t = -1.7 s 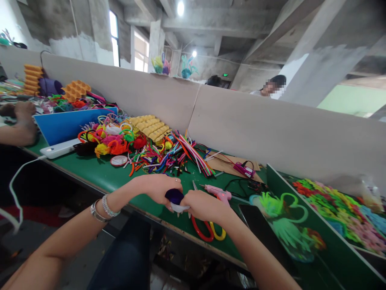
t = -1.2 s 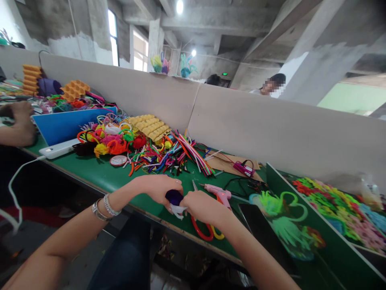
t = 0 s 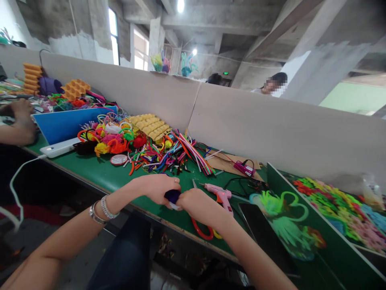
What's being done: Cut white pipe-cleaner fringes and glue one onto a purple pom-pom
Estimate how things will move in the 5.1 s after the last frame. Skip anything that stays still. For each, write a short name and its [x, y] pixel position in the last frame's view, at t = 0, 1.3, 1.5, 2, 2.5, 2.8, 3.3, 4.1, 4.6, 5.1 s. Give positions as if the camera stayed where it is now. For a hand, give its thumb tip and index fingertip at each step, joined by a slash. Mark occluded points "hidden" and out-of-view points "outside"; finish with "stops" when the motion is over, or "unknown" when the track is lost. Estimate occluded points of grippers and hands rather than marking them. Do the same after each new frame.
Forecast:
purple pom-pom with white fringe: [173, 198] [175, 204] [175, 202] [174, 211] [169, 192] [168, 186] [168, 193] [171, 196] stops
left hand: [170, 208]/[177, 196] [168, 212]/[180, 201] [168, 212]/[178, 199] [166, 218]/[180, 212] [163, 202]/[177, 191] [163, 193]/[176, 180] [161, 202]/[175, 189] [163, 207]/[177, 195] [163, 211]/[178, 196] [165, 210]/[177, 196]

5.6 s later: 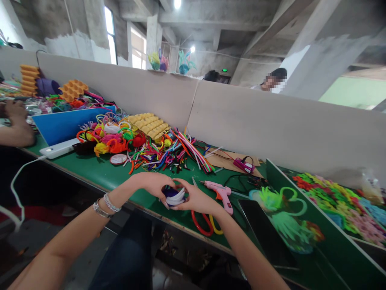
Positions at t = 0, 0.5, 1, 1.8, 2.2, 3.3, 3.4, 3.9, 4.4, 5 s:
purple pom-pom with white fringe: [173, 195] [171, 192] [169, 188] [169, 188] [169, 188] [145, 169] stops
left hand: [164, 205]/[178, 192] [164, 198]/[177, 188] [161, 195]/[173, 179] [169, 211]/[163, 189] [175, 220]/[168, 196] [147, 176]/[141, 163] [148, 177]/[138, 160] [169, 181]/[169, 167] [168, 184]/[172, 176] [175, 182]/[180, 174]
right hand: [176, 210]/[173, 180] [175, 207]/[173, 180] [176, 186]/[175, 176] [185, 181]/[179, 171] [180, 185]/[176, 173] [188, 181]/[186, 170] [198, 169]/[197, 163] [194, 159]/[198, 156] [197, 158]/[200, 156] [204, 159]/[206, 162]

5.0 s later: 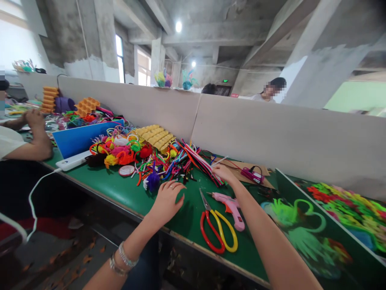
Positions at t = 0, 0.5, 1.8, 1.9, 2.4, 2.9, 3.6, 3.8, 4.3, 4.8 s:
white pipe cleaner: hidden [201, 159] [200, 204] [201, 216] [209, 215] [210, 208] [214, 199] [216, 198] [214, 199] [214, 195]
left hand: [183, 194]/[187, 186] [208, 179]/[210, 170] [185, 176]/[193, 177] [183, 181]/[189, 184] [192, 194]/[194, 188] [191, 195]/[192, 190] [205, 218]/[212, 218] [204, 220]/[212, 223] [202, 215]/[209, 213] [208, 215]/[212, 219]
right hand: [210, 170]/[212, 173] [213, 170]/[214, 172] [247, 236]/[229, 223] [247, 246]/[223, 219] [212, 223]/[202, 210] [213, 209]/[205, 207] [214, 199]/[208, 200] [214, 198]/[208, 198] stops

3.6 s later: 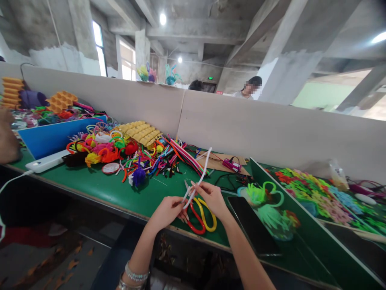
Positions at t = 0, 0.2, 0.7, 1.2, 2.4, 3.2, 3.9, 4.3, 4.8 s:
white pipe cleaner: [195, 186] [197, 185] [196, 186] [196, 183] [199, 179] stops
left hand: [187, 204]/[194, 203] [186, 205]/[194, 207] [185, 201]/[192, 199] [189, 200]/[194, 204] [190, 201]/[192, 194] [190, 200]/[192, 207] [191, 202]/[192, 208] [190, 202]/[192, 204] [187, 200]/[190, 202]

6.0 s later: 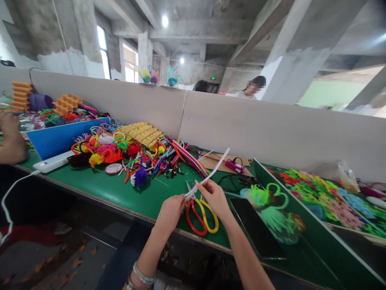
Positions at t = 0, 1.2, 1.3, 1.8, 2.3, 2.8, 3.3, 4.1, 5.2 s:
white pipe cleaner: [205, 180] [200, 181] [201, 181] [186, 183] [197, 183] [186, 199] [183, 197] [183, 202] [178, 193]
left hand: [186, 199]/[187, 199] [195, 208]/[196, 209] [194, 208]/[194, 209] [187, 201]/[189, 201] [190, 204]/[191, 205] [189, 201]/[190, 203] [185, 197]/[186, 199] [181, 193]/[182, 194] [175, 188]/[176, 183]
right hand: [197, 184]/[198, 188] [194, 190]/[195, 193] [193, 190]/[194, 193] [197, 188]/[196, 174] [196, 195]/[188, 188] [195, 195]/[190, 190] [188, 195]/[181, 189] [185, 199]/[178, 187] [181, 199]/[173, 189]

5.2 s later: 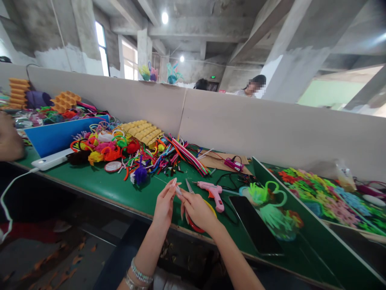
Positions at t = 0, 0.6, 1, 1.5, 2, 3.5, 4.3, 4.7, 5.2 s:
white pipe cleaner: [178, 191] [177, 191] [177, 191] [177, 192] [176, 192] [175, 196] [176, 202] [176, 201] [180, 196]
left hand: [175, 185]/[176, 181] [174, 185]/[177, 183] [175, 184]/[179, 181] [175, 184]/[178, 183] [171, 183]/[174, 179] [171, 182]/[170, 185] [169, 181]/[168, 182] [173, 183]/[171, 185] [181, 189]/[177, 192]
right hand: [181, 196]/[172, 187] [177, 195]/[170, 193] [176, 196]/[169, 197] [176, 196]/[168, 195] [177, 196]/[172, 196] [176, 209]/[169, 200] [178, 212]/[175, 203] [178, 207]/[176, 208] [177, 209]/[176, 206]

